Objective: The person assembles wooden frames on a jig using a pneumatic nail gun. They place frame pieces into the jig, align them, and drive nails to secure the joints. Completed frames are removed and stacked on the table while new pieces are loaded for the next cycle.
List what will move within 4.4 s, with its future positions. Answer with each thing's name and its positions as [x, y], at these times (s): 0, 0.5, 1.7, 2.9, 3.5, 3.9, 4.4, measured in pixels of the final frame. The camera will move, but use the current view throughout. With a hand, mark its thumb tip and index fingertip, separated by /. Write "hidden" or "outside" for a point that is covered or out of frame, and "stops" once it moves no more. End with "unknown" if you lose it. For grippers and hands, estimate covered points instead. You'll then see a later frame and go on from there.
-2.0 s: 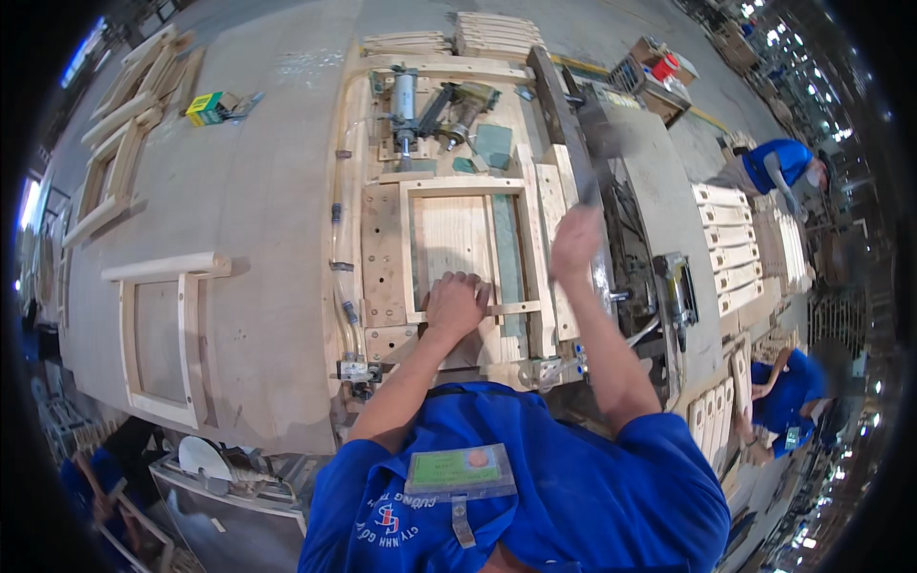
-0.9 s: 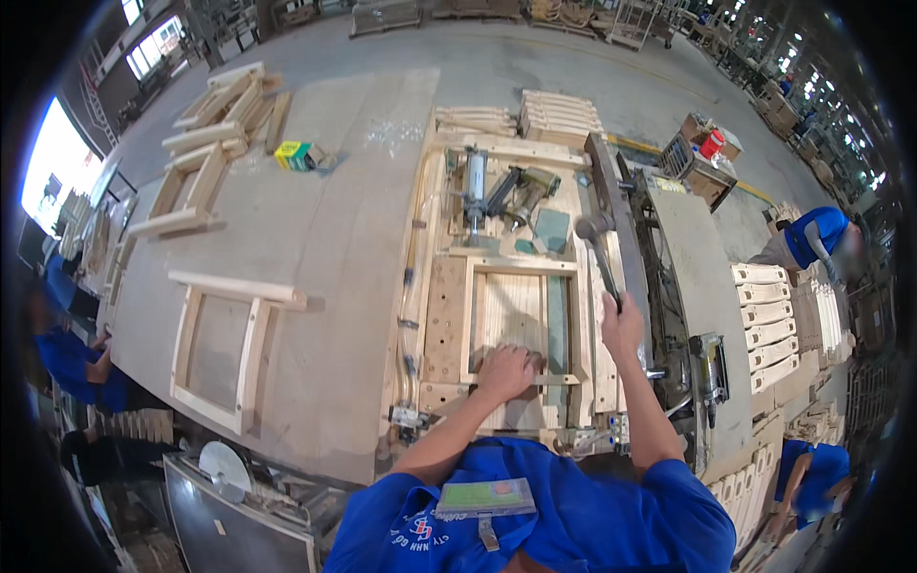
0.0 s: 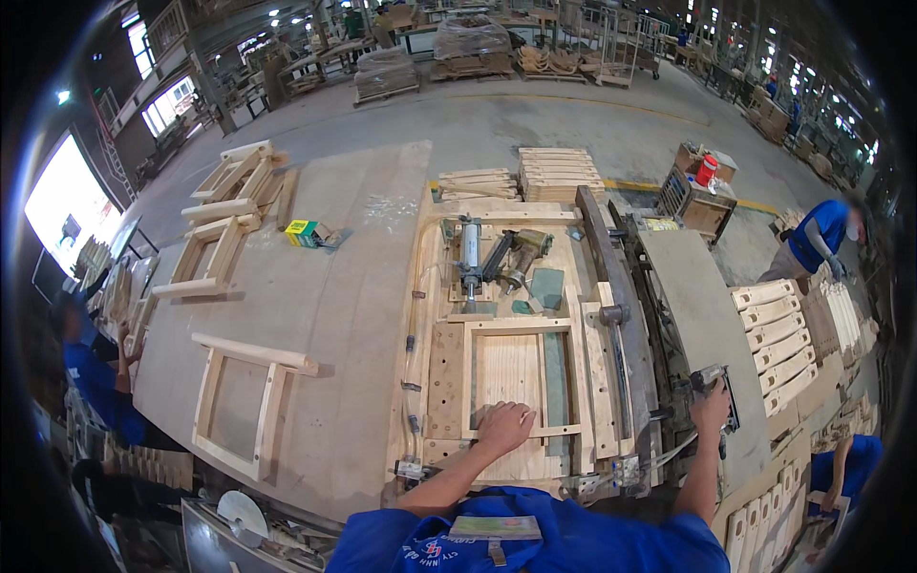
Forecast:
pneumatic nail gun: [712, 395] [715, 402] [605, 447] [589, 326] [553, 322] [488, 317] [488, 321]
left hand: [534, 413]/[527, 411] [536, 413]/[533, 412] [598, 465]/[591, 471] [587, 358]/[586, 363] [569, 343]/[567, 351] [519, 330]/[522, 339] [519, 331]/[523, 337]
right hand: [704, 399]/[721, 377] [713, 393]/[719, 394] [597, 447]/[603, 438] [582, 326]/[592, 323] [552, 332]/[559, 322] [496, 330]/[491, 312] [495, 332]/[493, 320]

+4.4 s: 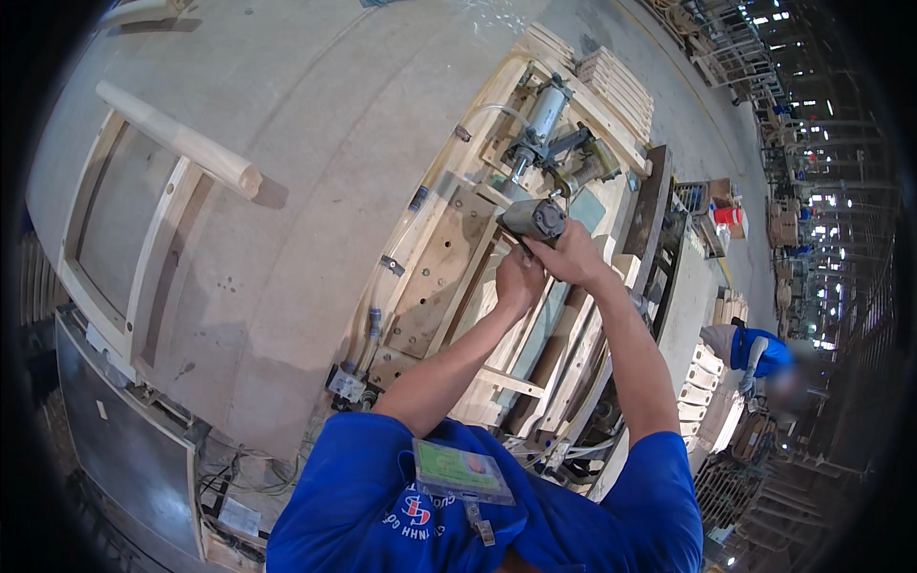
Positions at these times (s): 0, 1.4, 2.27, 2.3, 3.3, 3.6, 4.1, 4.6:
pneumatic nail gun: [534, 229] [484, 357] [655, 414] [653, 414] [645, 426] stops
wooden frame: [519, 322] [519, 322] [519, 322] [519, 322] [514, 301] [510, 299] [537, 306] [588, 374]
left hand: [540, 248]/[534, 251] [505, 367]/[509, 374] [436, 392]/[426, 376] [441, 392]/[431, 375] [491, 380]/[489, 362] [493, 375]/[491, 355] [526, 383]/[523, 357] [599, 440]/[581, 396]
right hand: [529, 242]/[530, 222] [484, 375]/[482, 347] [649, 410]/[670, 395] [649, 410]/[671, 395] [552, 464]/[549, 460] [588, 451]/[589, 447] [617, 421]/[626, 412] [624, 393]/[660, 366]

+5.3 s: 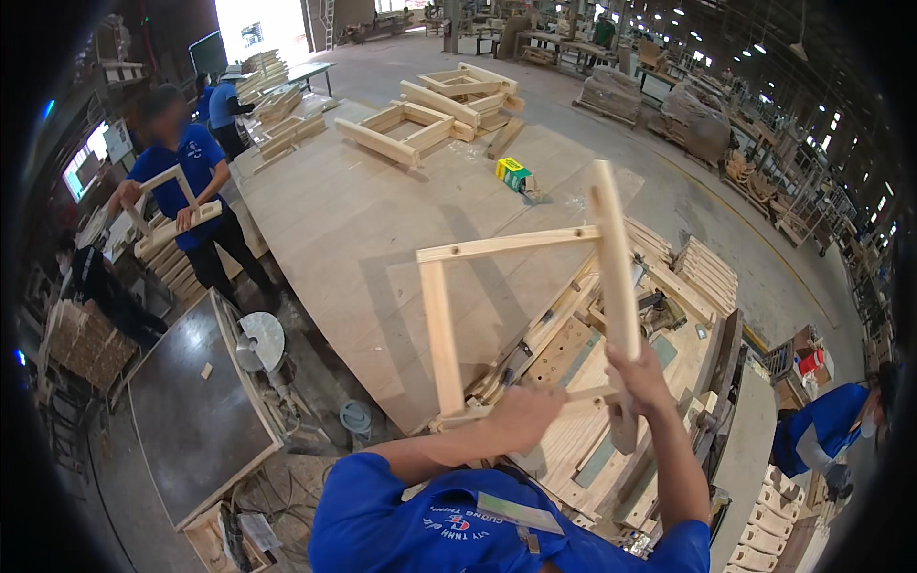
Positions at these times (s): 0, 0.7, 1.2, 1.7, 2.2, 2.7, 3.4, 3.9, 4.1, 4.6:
wooden frame: [527, 318] [394, 315] [364, 262] hidden hidden hidden [343, 208] stops
wooden frame: hidden hidden hidden outside outside outside outside [699, 514] [686, 455] [633, 405]
left hand: [559, 419]/[558, 397] [433, 344]/[419, 336] [377, 280]/[367, 272] [490, 269]/[486, 250] [576, 346]/[573, 328] [615, 455]/[617, 450] [635, 455]/[637, 450] [609, 471]/[620, 459] [598, 492]/[621, 475] [588, 450]/[591, 440]
right hand: [607, 350]/[612, 338] [605, 369]/[601, 363] [620, 424]/[616, 417] [577, 495]/[582, 492] outside outside unknown

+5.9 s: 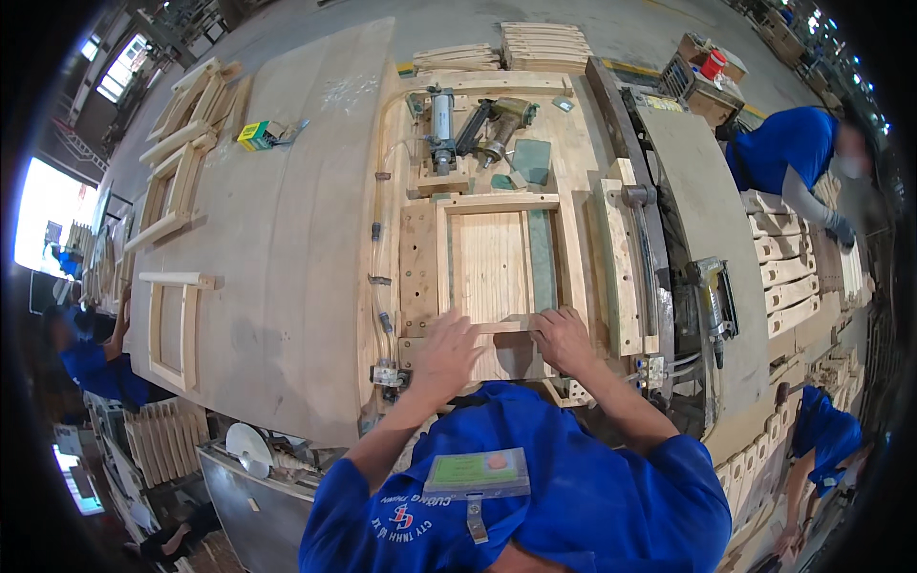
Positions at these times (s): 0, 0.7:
left hand: [468, 348]/[465, 331] [526, 308]/[520, 299]
right hand: [532, 334]/[535, 323] [661, 366]/[680, 347]

